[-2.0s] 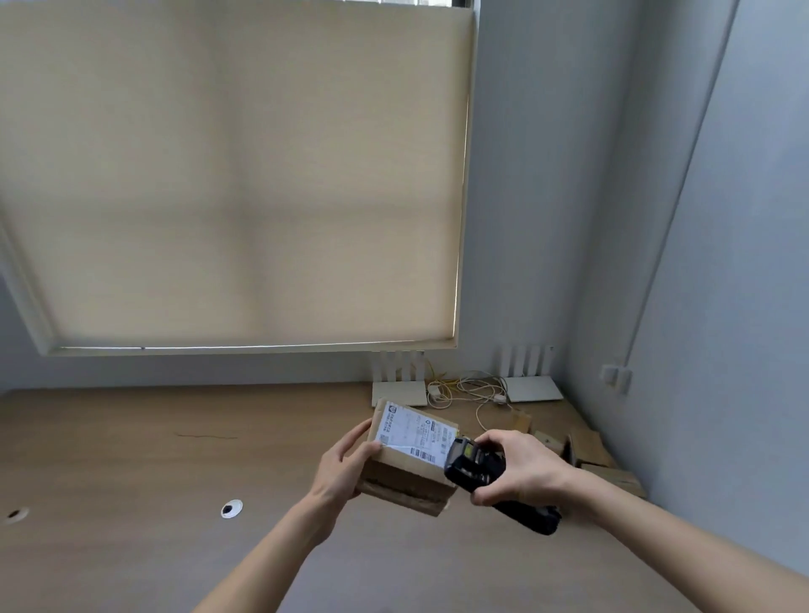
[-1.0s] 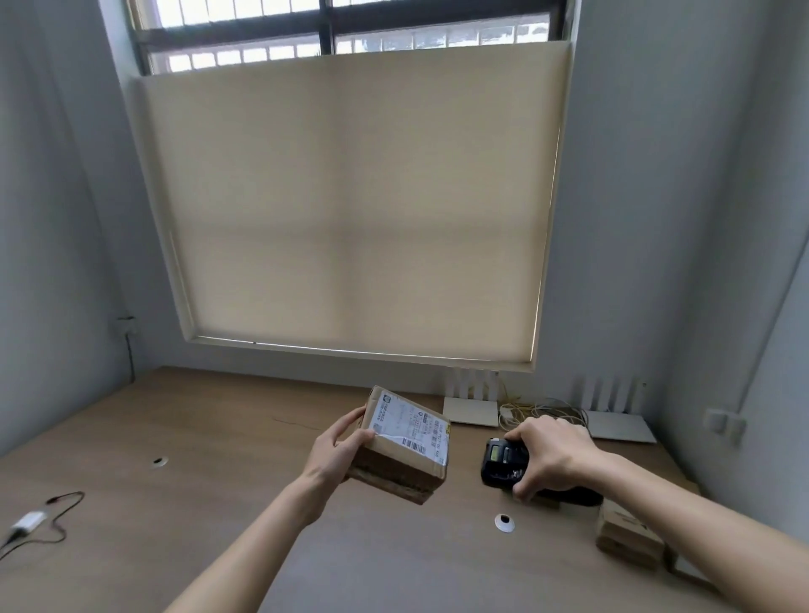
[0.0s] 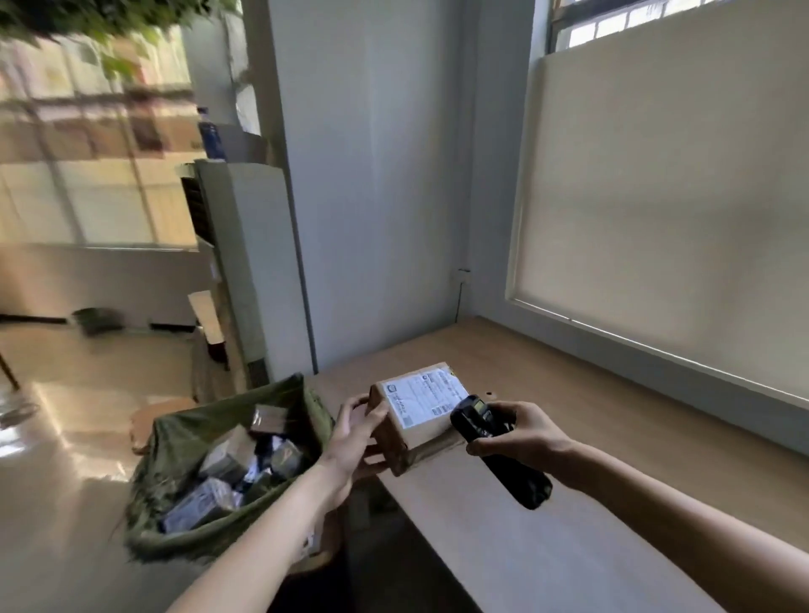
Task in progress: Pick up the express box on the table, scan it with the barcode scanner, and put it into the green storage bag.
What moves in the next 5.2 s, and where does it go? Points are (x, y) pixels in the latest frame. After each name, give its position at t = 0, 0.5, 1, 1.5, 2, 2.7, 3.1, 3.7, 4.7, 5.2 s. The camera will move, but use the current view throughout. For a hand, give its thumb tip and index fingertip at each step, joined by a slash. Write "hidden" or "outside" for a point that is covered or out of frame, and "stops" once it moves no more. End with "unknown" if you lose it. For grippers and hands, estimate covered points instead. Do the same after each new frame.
black handheld barcode scanner: (501, 452) (280, 431) (270, 413) (281, 422) (308, 391) (526, 439) outside hidden hidden outside
cardboard box with large white label: (421, 415) (207, 435) (232, 405) (243, 424) (236, 421) hidden hidden hidden hidden hidden
left hand: (393, 404)/(376, 400) (199, 447)/(196, 442) (232, 428)/(215, 417) (230, 427)/(216, 431) (245, 383)/(245, 378) (438, 367)/(447, 358) (762, 526)/(762, 489) outside outside outside
right hand: (475, 451)/(476, 436) (256, 437)/(263, 410) (248, 415)/(258, 402) (262, 425)/(271, 411) (289, 393)/(301, 383) (494, 422)/(527, 421) outside unknown

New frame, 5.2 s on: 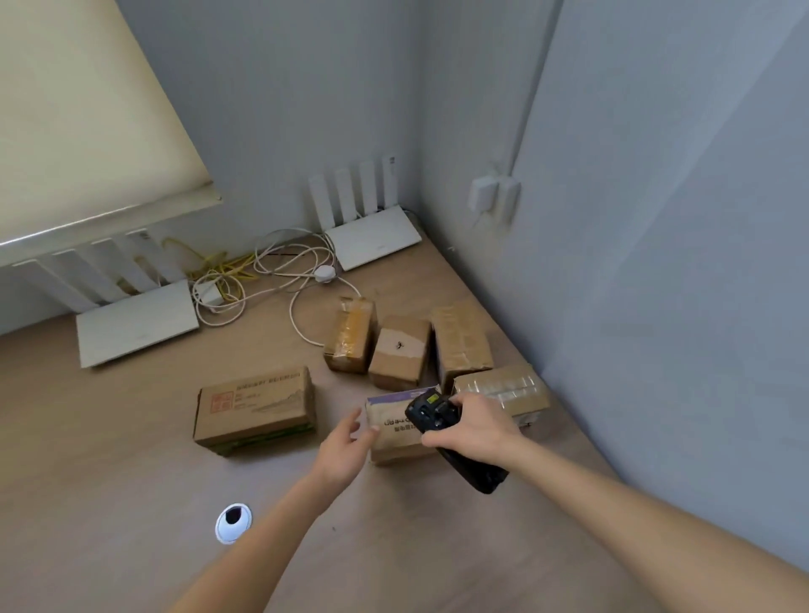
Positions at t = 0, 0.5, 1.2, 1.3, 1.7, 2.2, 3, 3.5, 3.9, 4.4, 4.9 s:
black handheld barcode scanner: (456, 441) (448, 438) outside hidden hidden hidden hidden hidden hidden hidden hidden
cardboard box with purple stripe and torn label: (401, 427) (390, 427) outside outside hidden hidden hidden hidden hidden hidden hidden
left hand: (377, 424)/(355, 406) (356, 418)/(349, 425) outside outside unknown
right hand: (420, 441)/(437, 423) (410, 427)/(436, 394) outside unknown

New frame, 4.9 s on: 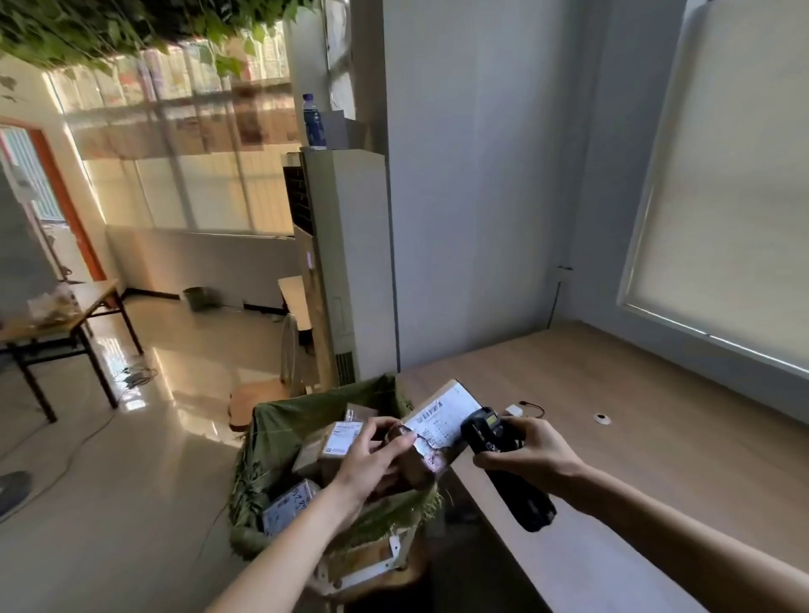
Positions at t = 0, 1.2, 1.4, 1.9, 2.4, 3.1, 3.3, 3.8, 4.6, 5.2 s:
black handheld barcode scanner: (508, 470) (430, 445) (434, 448) (451, 447) (589, 476) hidden hidden hidden hidden hidden
cardboard box with purple stripe and torn label: (436, 431) (391, 458) (392, 466) stops
left hand: (419, 439)/(404, 428) (391, 452)/(372, 447) (377, 451)/(360, 444) (378, 443)/(372, 425) (495, 446)/(480, 411) unknown
right hand: (481, 465)/(488, 452) (408, 449)/(416, 436) (411, 447)/(421, 437) (427, 448)/(439, 427) (563, 480)/(574, 450) unknown

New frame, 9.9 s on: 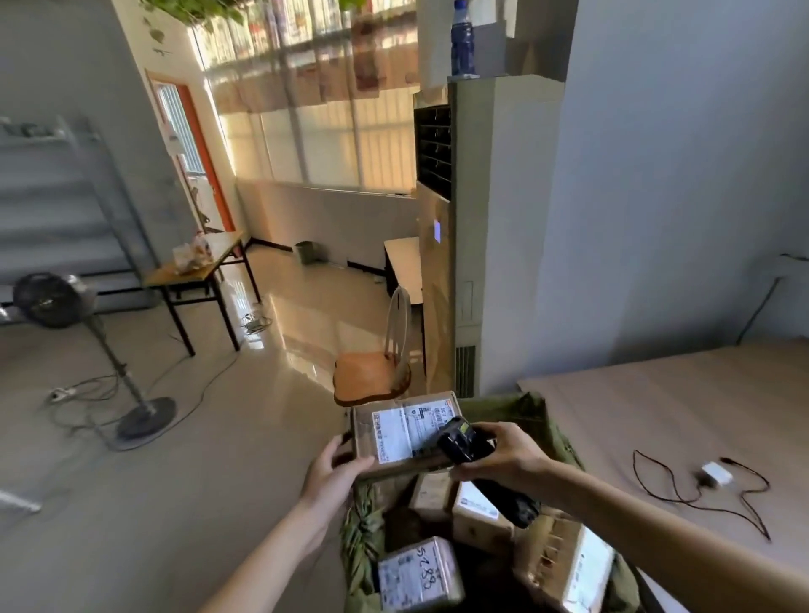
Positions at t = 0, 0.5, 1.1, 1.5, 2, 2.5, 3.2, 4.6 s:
black handheld barcode scanner: (487, 470) (452, 439) (480, 409) (703, 460) hidden hidden hidden hidden
left hand: (373, 459)/(341, 433) (380, 428)/(367, 419) (400, 387)/(398, 378) (551, 379)/(541, 358) unknown
right hand: (452, 479)/(458, 453) (426, 446)/(438, 429) (455, 418)/(468, 399) (650, 458)/(683, 429) unknown

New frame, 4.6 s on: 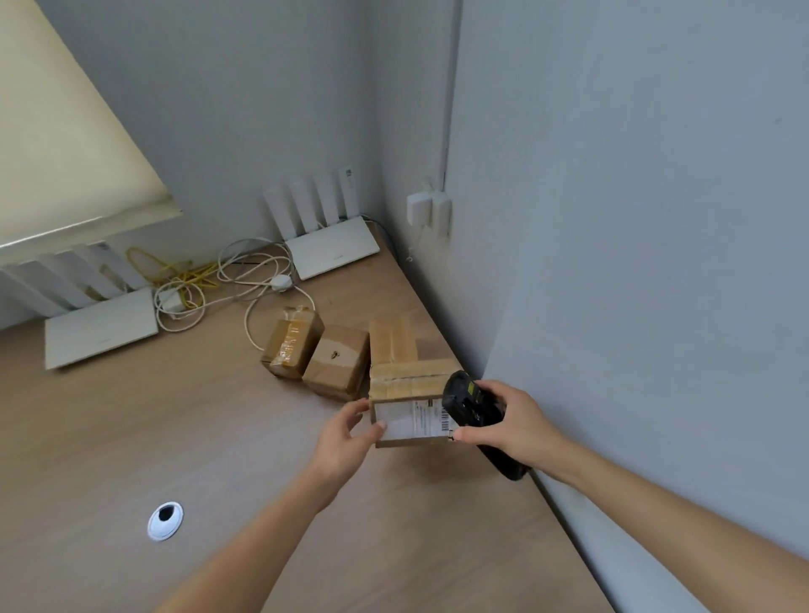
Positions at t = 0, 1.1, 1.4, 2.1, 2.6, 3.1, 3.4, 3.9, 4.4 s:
black handheld barcode scanner: (485, 425) outside hidden hidden hidden hidden hidden hidden hidden
clear-taped cardboard box with blue-white label: (415, 403) outside outside hidden hidden hidden hidden hidden hidden
left hand: (383, 421)/(372, 399) outside unknown
right hand: (453, 439)/(463, 395) outside unknown

